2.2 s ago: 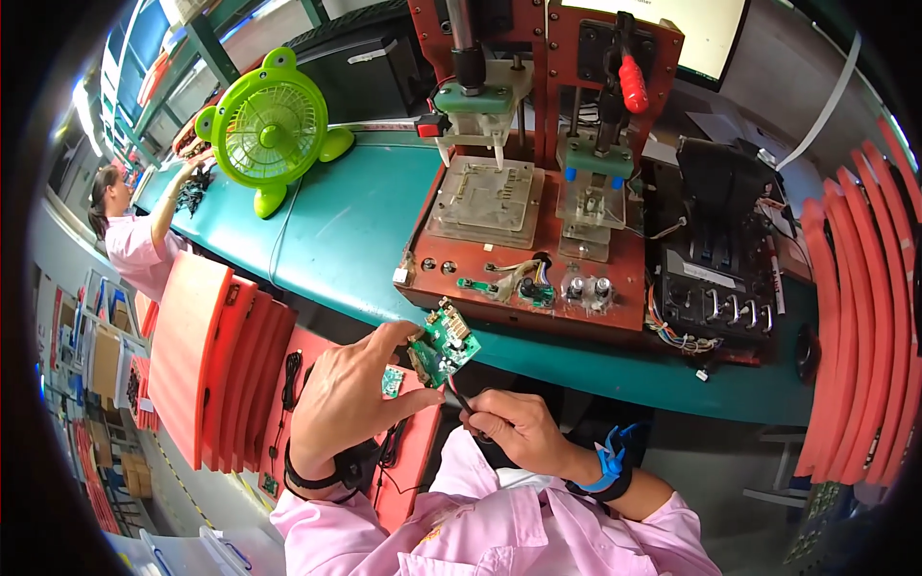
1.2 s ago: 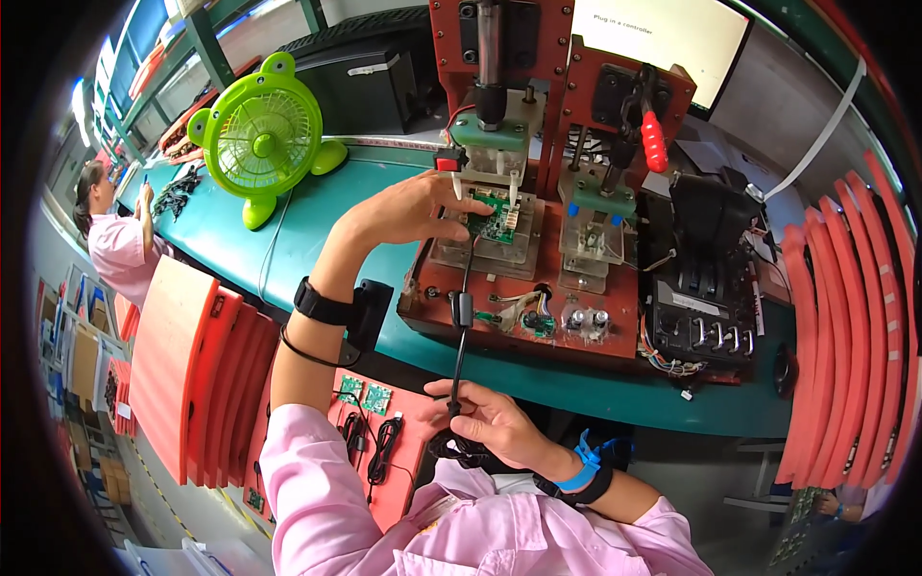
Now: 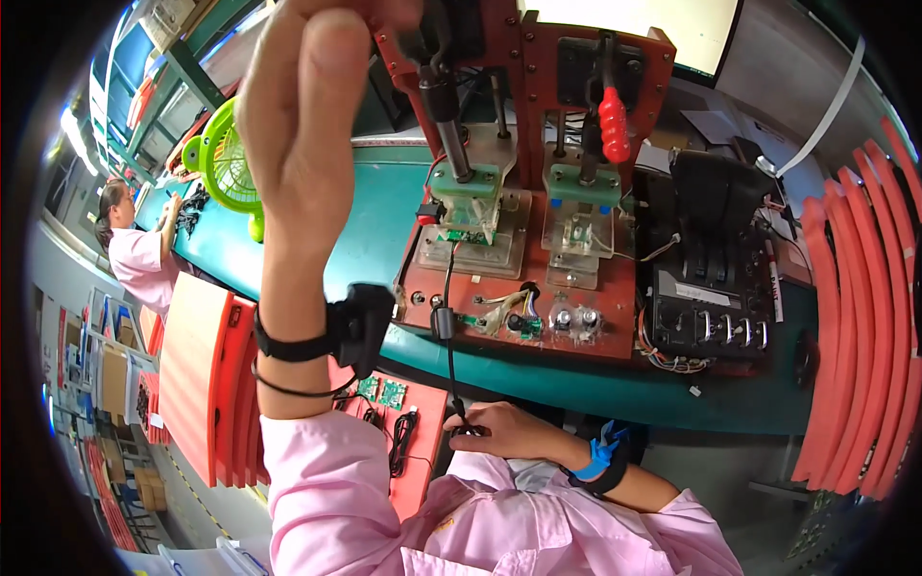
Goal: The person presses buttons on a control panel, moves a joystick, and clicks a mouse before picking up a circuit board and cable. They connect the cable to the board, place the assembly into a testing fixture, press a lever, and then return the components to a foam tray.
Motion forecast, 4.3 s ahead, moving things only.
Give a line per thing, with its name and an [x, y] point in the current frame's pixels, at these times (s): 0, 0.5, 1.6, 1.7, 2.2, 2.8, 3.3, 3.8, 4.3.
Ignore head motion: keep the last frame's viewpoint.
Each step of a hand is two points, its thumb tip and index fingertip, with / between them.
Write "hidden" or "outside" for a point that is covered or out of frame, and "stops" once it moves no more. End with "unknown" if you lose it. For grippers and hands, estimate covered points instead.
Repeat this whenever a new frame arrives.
coiled black USB cable: [464, 426] [398, 400] [414, 416] [419, 419] [408, 417] [399, 415] stops
red-handled clamp lever: [396, 14] hidden hidden hidden hidden hidden [369, 28] stops
left hand: [313, 53]/outside [369, 395]/[372, 373] [409, 346]/[393, 339] [410, 348]/[393, 346] [405, 328]/[387, 343] [444, 275]/[426, 274] [420, 295]/[423, 279] [393, 274]/[392, 268] [391, 285]/[393, 270]
right hand: [461, 442]/[461, 429] [442, 421]/[420, 398] [442, 429]/[429, 394] [444, 434]/[432, 398] [443, 450]/[435, 411] [490, 481]/[495, 453] [443, 324]/[450, 315] [416, 286]/[426, 283] [417, 277]/[426, 265]

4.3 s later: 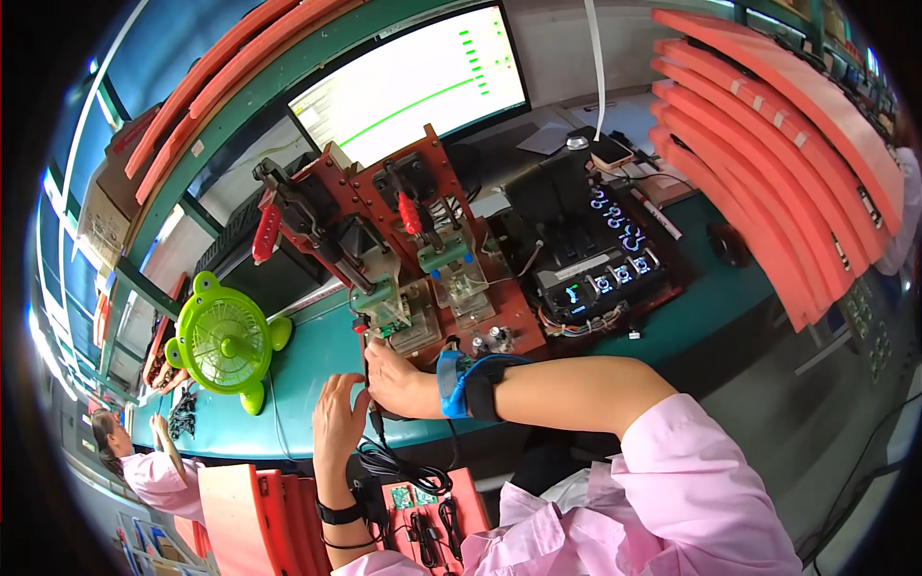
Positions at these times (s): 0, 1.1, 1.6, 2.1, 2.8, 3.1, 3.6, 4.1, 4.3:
left hand: [365, 397]/[361, 385] [403, 419]/[389, 388] [401, 398]/[402, 370] [420, 417]/[430, 386] [451, 366]/[441, 361] [448, 374]/[436, 368] [460, 376]/[450, 366] [449, 398]/[430, 367] [447, 396]/[420, 367]
right hand: [383, 385]/[385, 374] [430, 417]/[411, 393] [450, 451]/[419, 424] [471, 429]/[445, 382] [530, 408]/[524, 402] [537, 408]/[531, 405] [527, 412]/[523, 410] [507, 404]/[475, 370] [506, 403]/[472, 371]

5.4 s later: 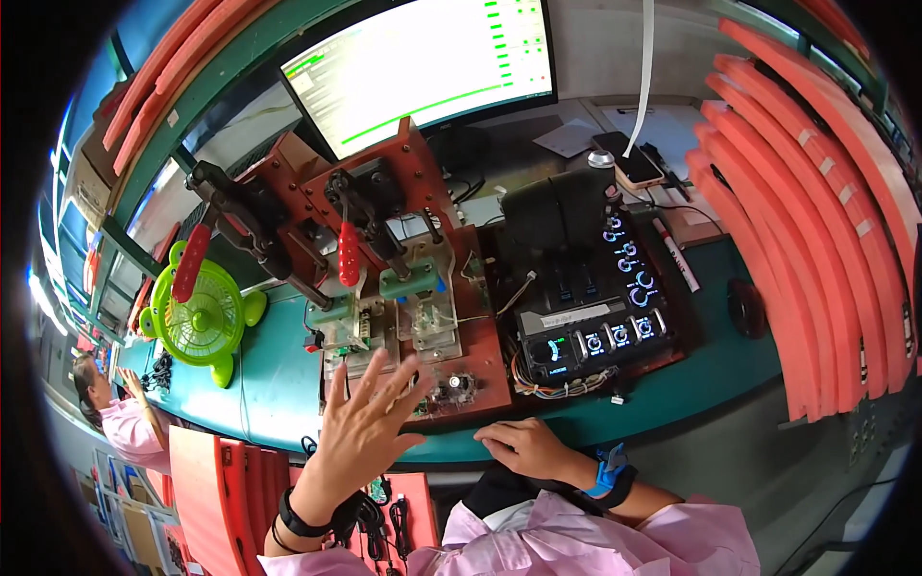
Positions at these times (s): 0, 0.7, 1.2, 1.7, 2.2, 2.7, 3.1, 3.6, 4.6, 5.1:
left hand: [422, 441]/[422, 380] [459, 452]/[452, 396] [450, 441]/[447, 406] [444, 389]/[446, 377] [475, 487]/[469, 486] [516, 432]/[493, 442] unknown
right hand: [489, 443]/[481, 437] [490, 450]/[482, 441] [490, 447]/[482, 440] [488, 446]/[480, 440] [522, 469]/[518, 465] [525, 347]/[533, 341] [536, 354]/[545, 349] [528, 343]/[537, 338] [587, 343]/[602, 333] [643, 345]/[648, 338]

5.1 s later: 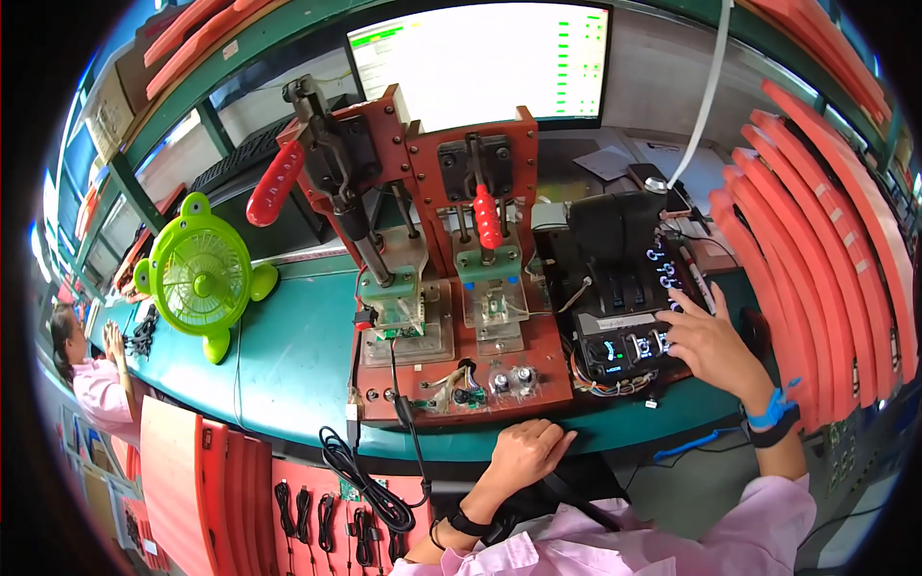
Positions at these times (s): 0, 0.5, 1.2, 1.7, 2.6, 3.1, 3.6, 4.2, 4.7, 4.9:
black throttle joystick handle: [615, 225] [615, 225] [615, 225] [615, 225] [615, 225] [615, 225] [615, 225] [615, 225] [604, 227] [601, 211]
right hand: [667, 353]/[671, 347] [688, 330]/[690, 315] [671, 302]/[685, 308] [673, 297]/[679, 292] [676, 295]/[670, 282] [654, 262]/[654, 259] [647, 258]/[645, 248] [667, 227]/[667, 223] [545, 210]/[563, 197] [536, 190]/[565, 190]

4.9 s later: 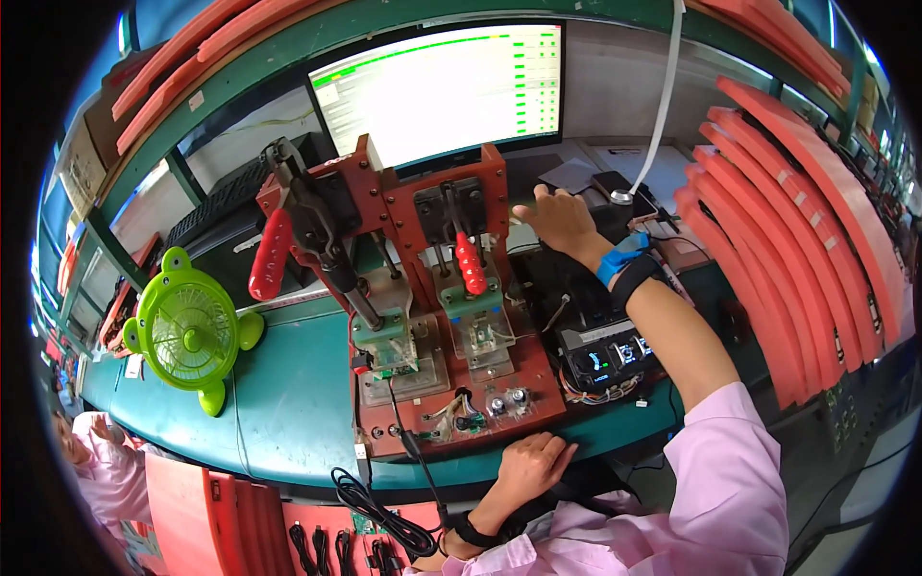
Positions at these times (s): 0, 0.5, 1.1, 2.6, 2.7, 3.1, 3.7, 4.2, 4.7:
black throttle joystick handle: [576, 226] [579, 261] [589, 231] [561, 219] [562, 219] [561, 219] [557, 223] [559, 221] [571, 234]
left hand: [573, 448]/[559, 452] [570, 441]/[556, 447] [569, 442]/[553, 449] [563, 440]/[550, 447] [562, 441]/[549, 447] stops
right hand: [512, 212]/[539, 208] [527, 250]/[541, 204] [575, 252]/[543, 173] [509, 219]/[523, 207] [509, 218]/[521, 206] [515, 223]/[520, 206] [514, 224]/[520, 210] [514, 227]/[516, 210] [621, 219]/[611, 195]

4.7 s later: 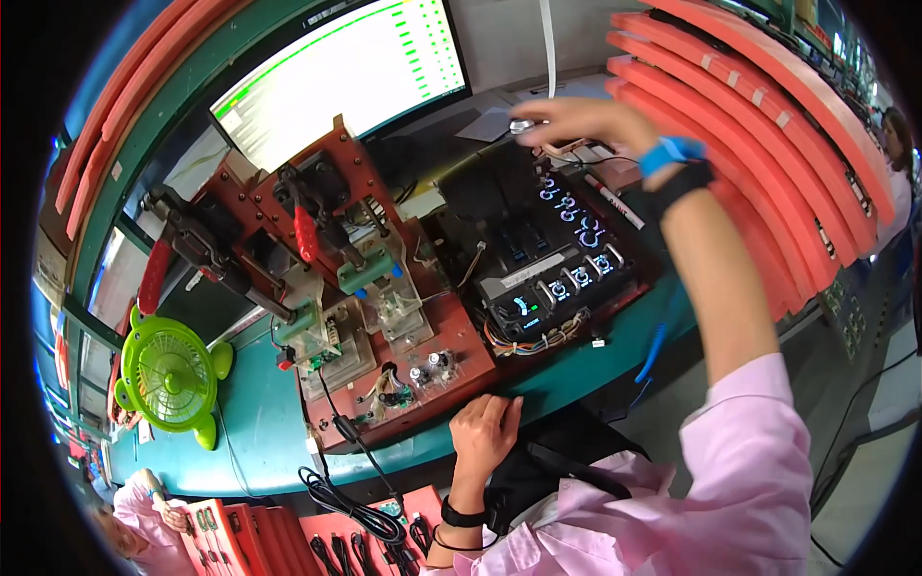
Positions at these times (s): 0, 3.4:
right hand: [525, 150]/[518, 130] [685, 233]/[687, 216]

